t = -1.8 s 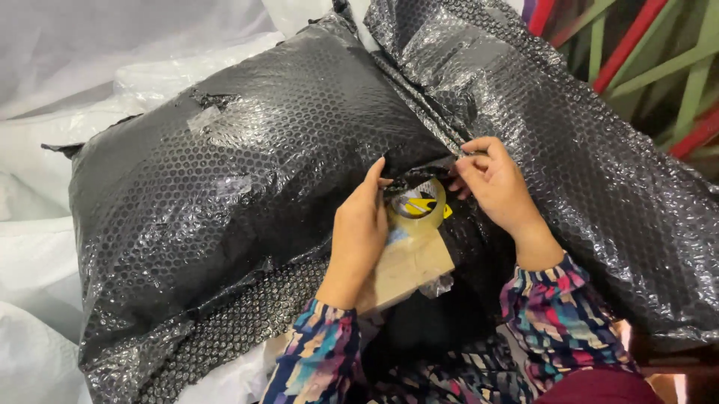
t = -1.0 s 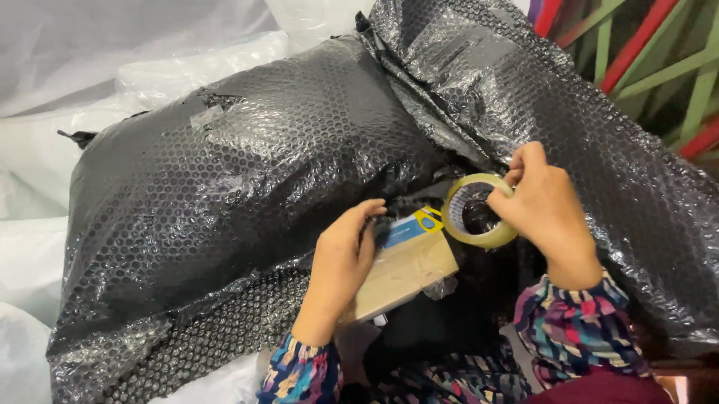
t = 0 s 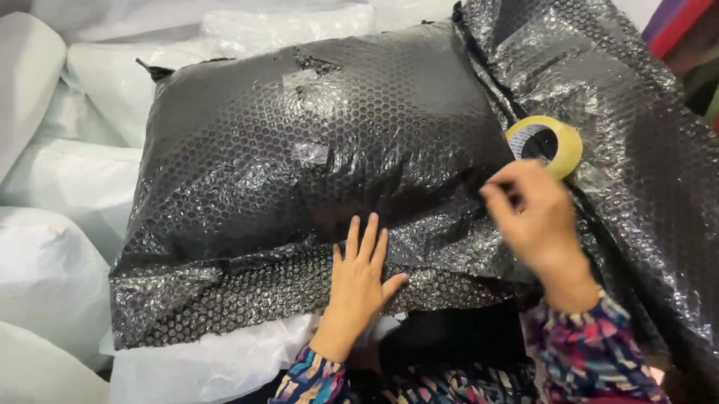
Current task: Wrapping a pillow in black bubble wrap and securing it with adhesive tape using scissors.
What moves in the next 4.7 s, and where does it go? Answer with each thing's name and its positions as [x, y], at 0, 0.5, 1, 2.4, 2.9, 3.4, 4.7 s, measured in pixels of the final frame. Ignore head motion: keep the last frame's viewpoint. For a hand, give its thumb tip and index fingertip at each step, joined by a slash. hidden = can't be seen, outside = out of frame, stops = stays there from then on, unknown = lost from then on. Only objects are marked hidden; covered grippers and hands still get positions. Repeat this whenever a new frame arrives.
left hand: [407, 278]/[383, 232] [335, 292]/[322, 262] [321, 274]/[299, 244] [325, 237]/[333, 186] [330, 251]/[337, 200] [333, 299]/[322, 254] [150, 303]/[149, 294]
right hand: [486, 190]/[491, 185] [376, 271]/[369, 239] [335, 276]/[331, 243] [340, 276]/[342, 247] [340, 281]/[343, 249] [330, 270]/[323, 239] [324, 268]/[316, 243]

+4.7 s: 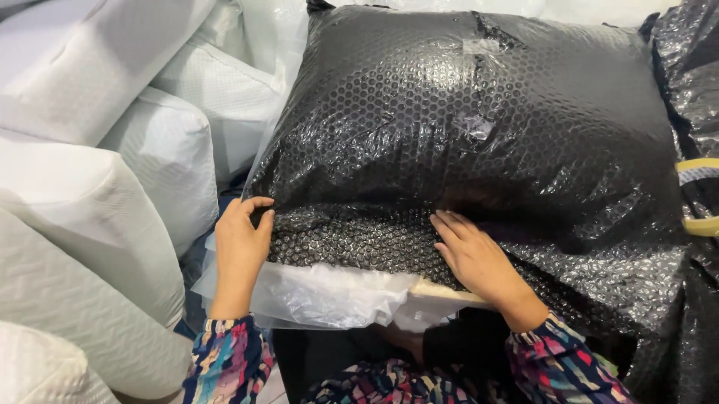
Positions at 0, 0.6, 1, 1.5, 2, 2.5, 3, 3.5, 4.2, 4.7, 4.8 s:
pillow in black bubble wrap: [472, 146] [472, 152] [470, 151] [475, 153] [479, 148] [470, 138] [473, 141] [490, 138] [479, 144] [479, 141] [486, 133]
left hand: [269, 214]/[271, 205] [280, 228]/[266, 225] [317, 239]/[299, 215] [447, 264]/[450, 237] [492, 269]/[497, 234] [507, 273]/[513, 262] [587, 301]/[593, 262] [600, 323]/[599, 252] [467, 287]/[507, 247] [406, 239]/[411, 229] [415, 209]/[414, 202]
right hand: [436, 244]/[432, 217] [384, 264]/[384, 227] [403, 266]/[403, 229] [430, 268]/[432, 245] [495, 268]/[502, 238] outside/[718, 268] [704, 302]/[697, 287] [707, 294]/[693, 278] outside outside outside

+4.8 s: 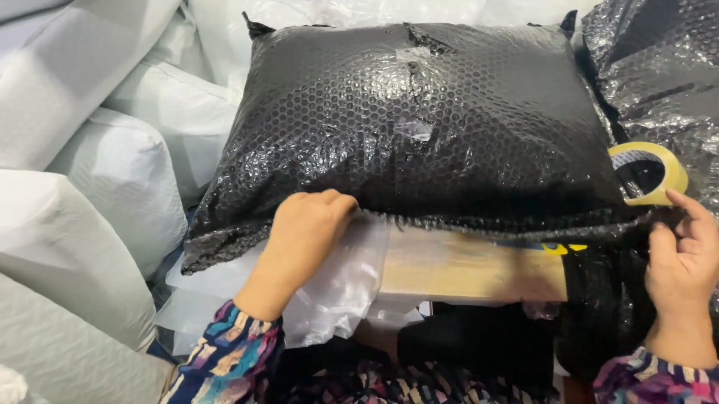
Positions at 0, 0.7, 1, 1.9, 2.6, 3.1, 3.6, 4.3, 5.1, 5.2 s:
pillow in black bubble wrap: [412, 137] [426, 136] [423, 137] [410, 150] [412, 152] [414, 146] [421, 151] [424, 148] [417, 154] [419, 152]
left hand: [351, 214]/[349, 208] [357, 169]/[358, 163] [351, 190]/[361, 173] [349, 248]/[338, 218] [318, 251]/[318, 230] [335, 326]/[333, 307] [390, 395]/[391, 380] [379, 201]/[389, 176] [400, 214]/[401, 160] [408, 224]/[406, 169]
right hand: [661, 232]/[672, 195] [623, 190]/[649, 154] [443, 220]/[447, 177] [395, 265]/[399, 232] [322, 240]/[314, 225] [321, 251]/[310, 227] [321, 251]/[314, 230] [395, 212]/[405, 169] [416, 267]/[424, 228] [415, 268]/[424, 230]

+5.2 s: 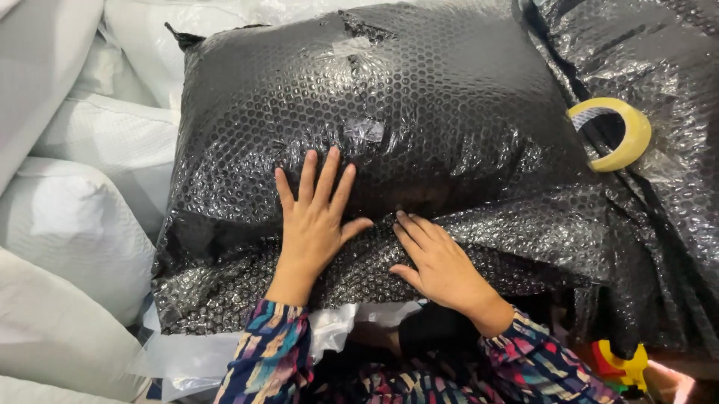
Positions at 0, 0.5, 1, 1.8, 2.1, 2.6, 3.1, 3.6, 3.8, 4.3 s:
left hand: [375, 224]/[359, 169] [395, 267]/[375, 221] [393, 261]/[373, 221] [387, 253]/[366, 216] [389, 252]/[365, 215] [387, 264]/[373, 229] [388, 253]/[368, 210] [388, 253]/[366, 212] [388, 252]/[365, 213] [391, 259]/[373, 220]
right hand: [390, 268]/[394, 226] [395, 263]/[397, 222] [388, 235]/[380, 221] [387, 240]/[383, 225] [385, 235]/[377, 216] [385, 238]/[381, 209] [391, 238]/[383, 219] [386, 231]/[380, 207] stops

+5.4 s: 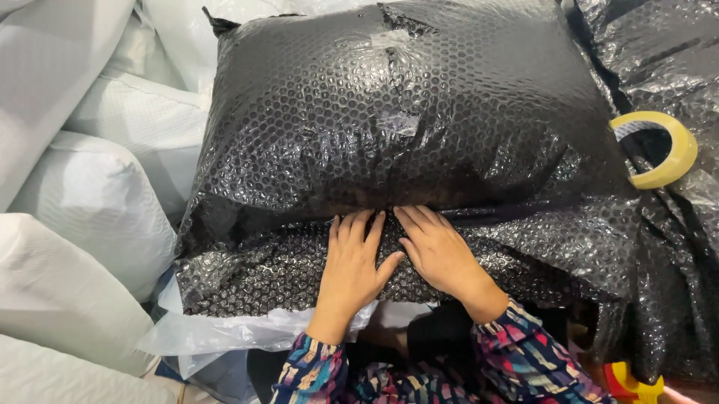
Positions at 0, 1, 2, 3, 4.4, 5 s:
pillow in black bubble wrap: [402, 141] [395, 141] [391, 146] [400, 144] [393, 139] [388, 138]
left hand: [403, 255]/[382, 215] [316, 258]/[302, 233] [229, 262]/[228, 249] [244, 257]/[244, 243] [289, 273]/[294, 245] [429, 238]/[424, 210]
right hand: [401, 240]/[393, 211] [338, 259]/[331, 228] [279, 277]/[273, 242] [260, 298]/[257, 253] [382, 263]/[390, 215] [467, 247]/[475, 211]

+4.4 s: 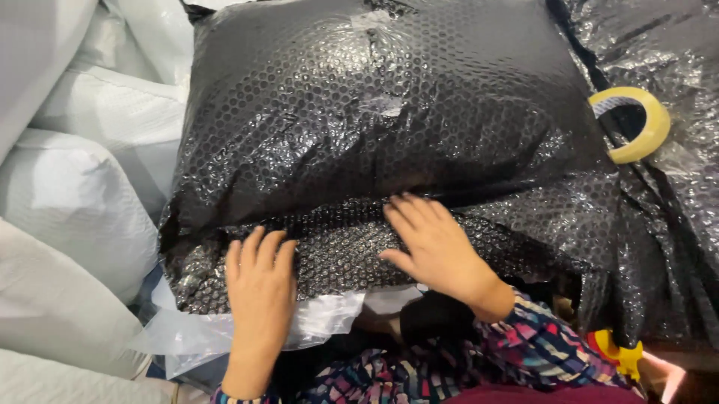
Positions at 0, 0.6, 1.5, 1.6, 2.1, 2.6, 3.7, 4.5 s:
yellowish tape roll: [627, 125] [627, 125] [664, 89] [697, 64] [693, 49] [673, 56] [643, 84] [643, 84]
left hand: [289, 268]/[292, 239] [426, 227]/[420, 199] [533, 233]/[511, 194] [532, 233]/[512, 194] [539, 236]/[514, 198] [539, 240]/[521, 195] [516, 251]/[494, 207] [542, 260]/[536, 210]
right hand: [381, 253]/[387, 205] [465, 235]/[471, 198] [701, 97]/[710, 92] outside outside/[711, 67] [708, 62]/[704, 62] [618, 201]/[627, 191] [621, 285]/[605, 225]

